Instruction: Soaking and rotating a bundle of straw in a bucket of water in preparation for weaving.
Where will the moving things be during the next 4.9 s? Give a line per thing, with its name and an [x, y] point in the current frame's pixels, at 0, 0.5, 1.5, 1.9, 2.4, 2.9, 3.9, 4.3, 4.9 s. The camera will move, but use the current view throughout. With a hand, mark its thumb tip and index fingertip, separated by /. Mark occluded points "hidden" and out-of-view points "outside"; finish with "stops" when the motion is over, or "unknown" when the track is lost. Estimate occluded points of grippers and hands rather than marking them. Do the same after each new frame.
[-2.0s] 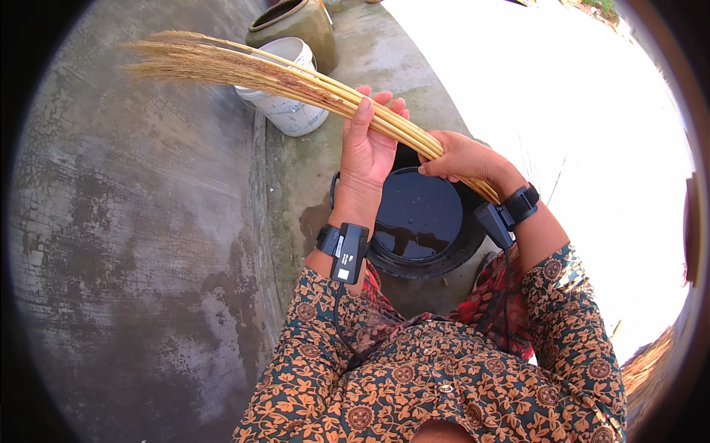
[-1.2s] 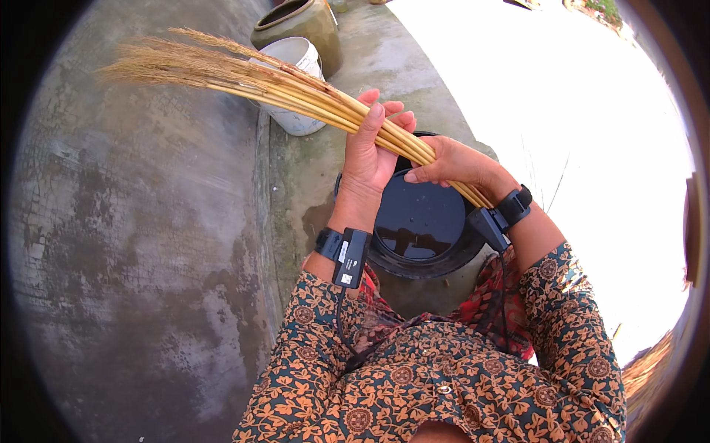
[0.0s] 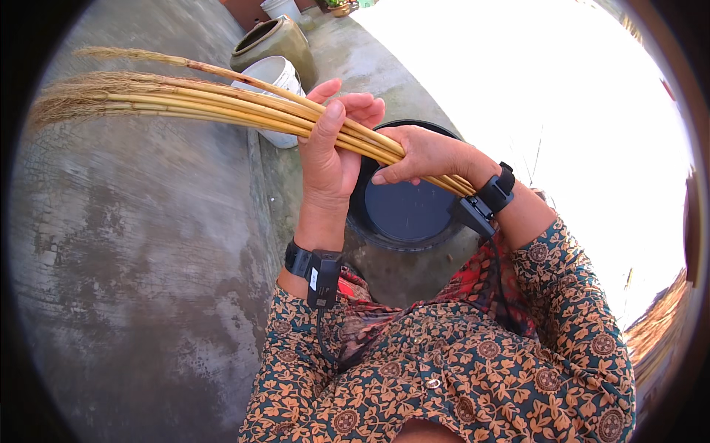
bundle of yellow straw stalks: [250, 109] [203, 126] [249, 95] [249, 98] [245, 101] [237, 109] [247, 109] [251, 100] [258, 93]
left hand: [334, 96]/[332, 82] [277, 98]/[276, 111] [293, 100]/[278, 90] [303, 95]/[299, 97] [285, 99]/[285, 96] [267, 98]/[269, 96] [278, 97]/[278, 99] [280, 98]/[282, 93] [288, 92]/[287, 83]
right hand: [378, 181]/[373, 156] [344, 166]/[343, 138] [358, 175]/[366, 169] [354, 184]/[357, 164] [362, 192]/[362, 178] [367, 179]/[375, 174] [366, 193]/[364, 177] [364, 200]/[363, 188] [351, 193]/[353, 179]

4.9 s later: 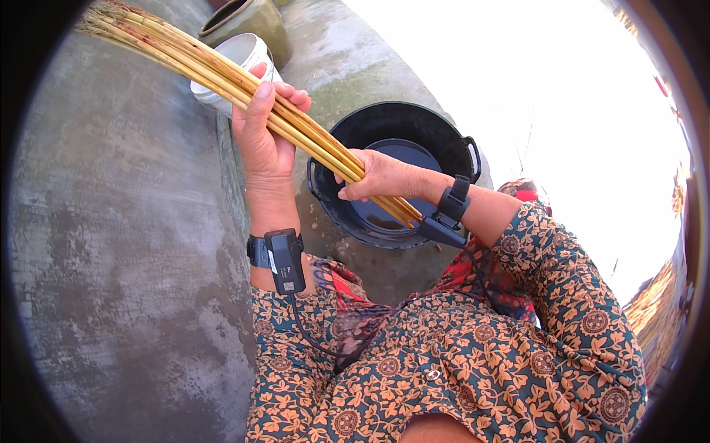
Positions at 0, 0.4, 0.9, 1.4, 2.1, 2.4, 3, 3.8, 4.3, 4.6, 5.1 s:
bundle of yellow straw stalks: [227, 82] [211, 85] [232, 74] [231, 72] [261, 70] [274, 67] [246, 73] [237, 92] [233, 88] [245, 85] [244, 86]
left hand: [267, 80]/[264, 68] [275, 78]/[266, 82] [283, 81]/[275, 71] [294, 77]/[278, 75] [306, 80]/[298, 77] [314, 76]/[305, 72] [304, 73]/[292, 79] [243, 95]/[257, 81] [262, 82]/[261, 81] [268, 88]/[268, 87] [278, 87]/[274, 86]
right hand: [341, 197]/[341, 180] [337, 182]/[329, 139] [341, 202]/[340, 185] [331, 183]/[335, 142] [337, 198]/[335, 174] [336, 179]/[344, 166] [335, 178]/[344, 150] [343, 225]/[349, 221] [335, 207]/[337, 174] [343, 211]/[342, 190] [345, 214]/[343, 197]

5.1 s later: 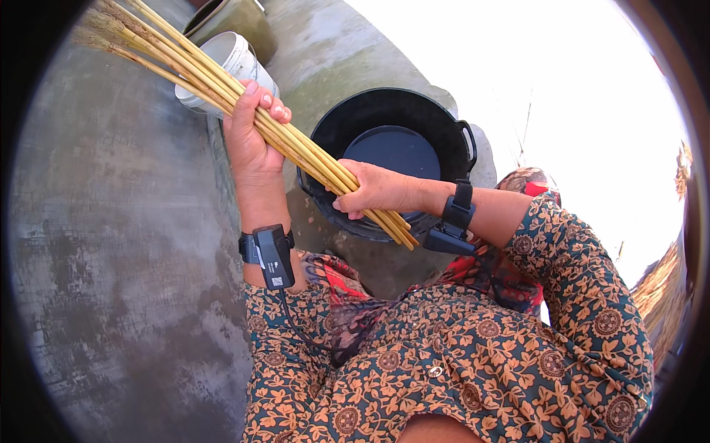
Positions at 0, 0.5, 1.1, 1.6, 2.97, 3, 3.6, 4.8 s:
bundle of yellow straw stalks: [217, 86] [185, 119] [182, 125] [202, 108] [420, 82] [411, 81] [397, 77] [388, 79]
left hand: [253, 83]/[248, 83] [212, 100]/[208, 107] [204, 103]/[202, 106] [231, 92]/[232, 88] [419, 155]/[410, 147] [430, 168]/[422, 161] [415, 154]/[412, 145] [412, 151]/[405, 146]
right hand: [335, 208]/[332, 189] [359, 201]/[361, 185] [399, 131]/[374, 156] [403, 122]/[376, 146] [385, 115]/[385, 113] [388, 113]/[387, 113] [370, 116]/[376, 111] [361, 118]/[372, 115]

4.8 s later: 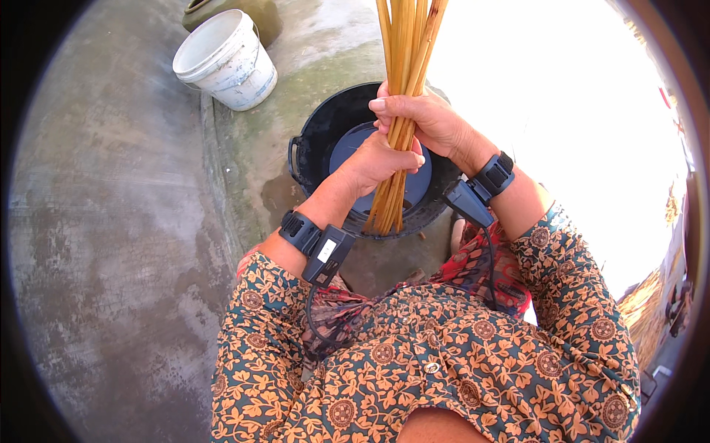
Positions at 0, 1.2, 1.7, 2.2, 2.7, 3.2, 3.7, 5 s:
bundle of yellow straw stalks: [406, 66] [433, 52] [424, 57] [423, 84] [421, 86] [415, 83] [427, 85] [423, 71]
left hand: [417, 142]/[411, 137] [400, 117]/[389, 105] [419, 136]/[405, 128] [428, 138]/[417, 129] [415, 137]/[401, 130] [414, 131]/[399, 123] [418, 141]/[402, 94] [410, 124]/[394, 100]
right hand: [376, 99]/[386, 99] [381, 65]/[390, 70] [395, 51]/[402, 68] [418, 40]/[413, 44] [428, 39]/[426, 49] [423, 38]/[412, 48] [459, 19]/[456, 35] [434, 24]/[425, 21]

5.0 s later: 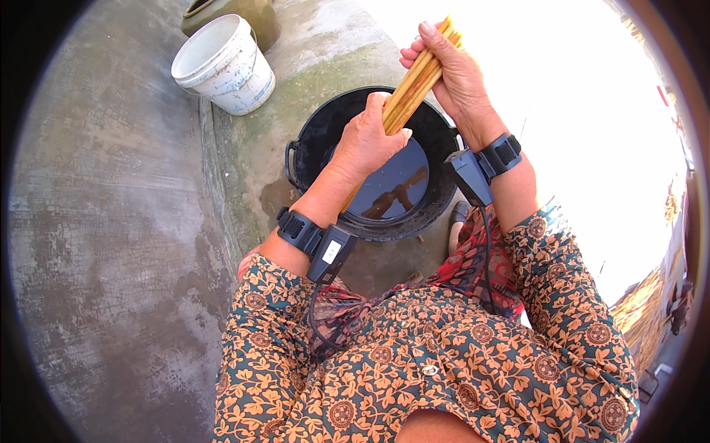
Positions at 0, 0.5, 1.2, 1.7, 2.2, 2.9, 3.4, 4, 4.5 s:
bundle of yellow straw stalks: [419, 78] [424, 80] [423, 65] [444, 14] [444, 15] [486, 38] [492, 57] [492, 63] [489, 73]
left hand: [406, 130]/[390, 106] [410, 135]/[394, 109] [401, 121]/[394, 98] [382, 112]/[377, 93] [360, 108]/[355, 84] [360, 93]/[356, 72] [360, 102]/[361, 80] [370, 101]/[378, 67] [397, 100]/[405, 71]
right hand: [429, 30]/[421, 28] [434, 29]/[427, 35] [425, 25]/[424, 20] [417, 28]/[429, 28] [410, 33]/[421, 40] [429, 43]/[440, 47] [437, 53]/[440, 61] [437, 51]/[437, 61] [432, 66]/[430, 72]

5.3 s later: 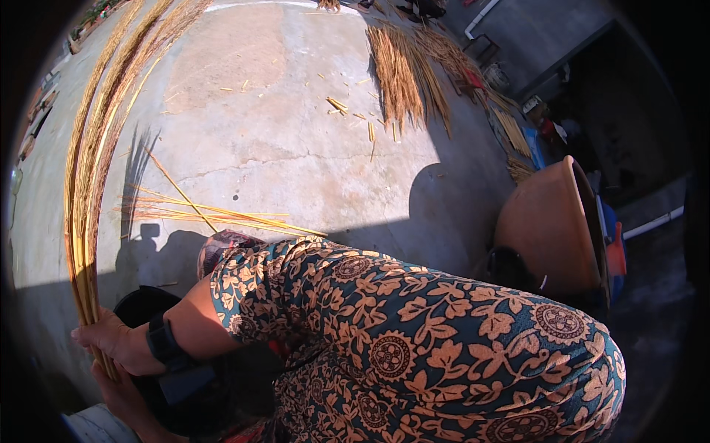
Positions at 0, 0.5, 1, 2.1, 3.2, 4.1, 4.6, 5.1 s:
bundle of yellow straw stalks: [81, 227] [72, 221] [71, 223] [81, 233] [76, 237] [95, 310] [116, 303] [121, 340]
left hand: [111, 357]/[99, 355] [109, 362]/[90, 358] [113, 365]/[92, 358] [110, 369]/[96, 364] [113, 376]/[95, 368] [134, 388]/[118, 383] [149, 382]/[119, 370] [129, 368]/[119, 366]
right hand: [77, 331]/[79, 323] [76, 338]/[80, 330] [82, 350]/[83, 333] [82, 345]/[84, 335] [84, 356]/[81, 329] [88, 369]/[96, 362] [103, 343]/[109, 343] [97, 335]/[104, 332]

